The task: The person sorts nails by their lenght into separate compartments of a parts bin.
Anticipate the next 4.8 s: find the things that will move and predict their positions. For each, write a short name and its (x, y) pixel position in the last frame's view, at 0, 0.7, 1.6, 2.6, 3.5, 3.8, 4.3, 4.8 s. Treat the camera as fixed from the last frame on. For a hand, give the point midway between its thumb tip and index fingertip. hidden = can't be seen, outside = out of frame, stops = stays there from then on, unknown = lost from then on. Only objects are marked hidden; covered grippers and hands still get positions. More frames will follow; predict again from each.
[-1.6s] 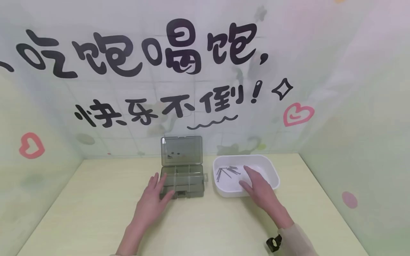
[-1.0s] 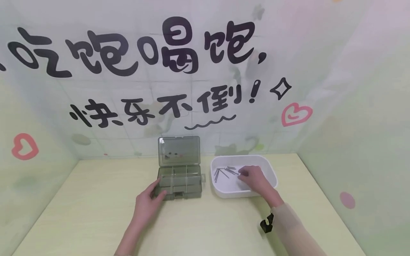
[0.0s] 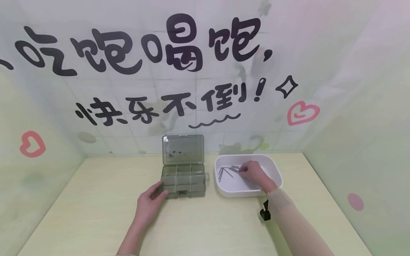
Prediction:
long metal nail: (236, 170) (236, 170) (235, 168) (212, 172) (198, 176) (194, 187) stops
right hand: (234, 174) (234, 174) (233, 170) (211, 173) (196, 178) (195, 177) (201, 173) (216, 167)

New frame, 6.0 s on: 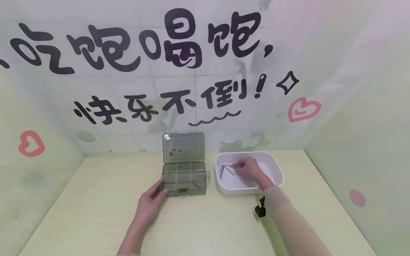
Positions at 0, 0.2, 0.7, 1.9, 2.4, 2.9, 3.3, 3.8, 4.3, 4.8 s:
long metal nail: (233, 166) (233, 166) (234, 166) (232, 162) (229, 161) (221, 161) (215, 163) (206, 169) (201, 172) (197, 173)
right hand: (230, 169) (230, 169) (229, 170) (228, 166) (225, 164) (219, 164) (213, 167) (205, 172) (199, 176) (194, 175)

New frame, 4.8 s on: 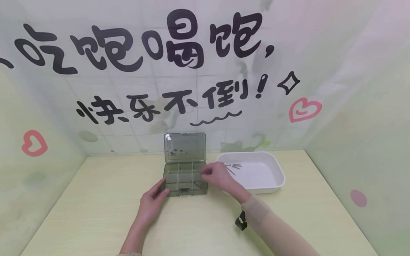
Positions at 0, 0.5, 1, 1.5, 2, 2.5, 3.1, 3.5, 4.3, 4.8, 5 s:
long metal nail: (199, 173) (201, 185) stops
right hand: (195, 175) (198, 172) (205, 168) (216, 165) (222, 163) (224, 165) (225, 169) (226, 170) stops

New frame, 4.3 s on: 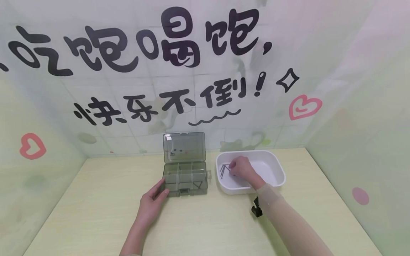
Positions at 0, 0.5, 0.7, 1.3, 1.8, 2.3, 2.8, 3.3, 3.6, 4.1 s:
long metal nail: hidden hidden hidden hidden hidden hidden (228, 166) (225, 165) (223, 164) (221, 161)
right hand: (225, 171) (225, 172) (224, 171) (227, 170) (228, 170) (227, 172) (225, 171) (221, 169) (220, 167) (219, 163)

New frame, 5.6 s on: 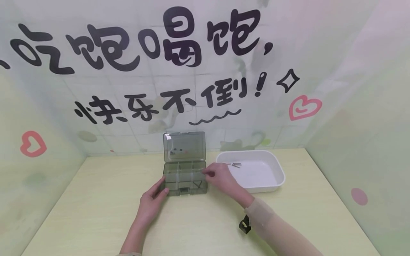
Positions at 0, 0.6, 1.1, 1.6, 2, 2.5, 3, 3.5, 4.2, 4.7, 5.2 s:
long metal nail: (201, 171) (199, 174) (197, 182) stops
long metal nail: hidden hidden hidden hidden hidden hidden (226, 168) (227, 170) (228, 170) (227, 162) (226, 159)
right hand: (199, 174) (197, 175) (195, 175) (209, 163) (218, 163) (216, 174) (217, 176) (223, 176) (228, 176) (225, 166) (225, 162)

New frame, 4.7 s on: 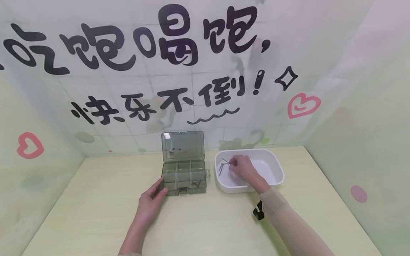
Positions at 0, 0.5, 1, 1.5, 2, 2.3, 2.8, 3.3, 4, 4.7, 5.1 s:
long metal nail: (226, 161) (225, 158) (221, 158) (210, 162) (203, 168) (201, 169) (198, 172) (198, 184) stops
right hand: (224, 165) (224, 162) (219, 161) (210, 165) (203, 169) (199, 170) (197, 173) (197, 171) (213, 159) (217, 168) (217, 168)

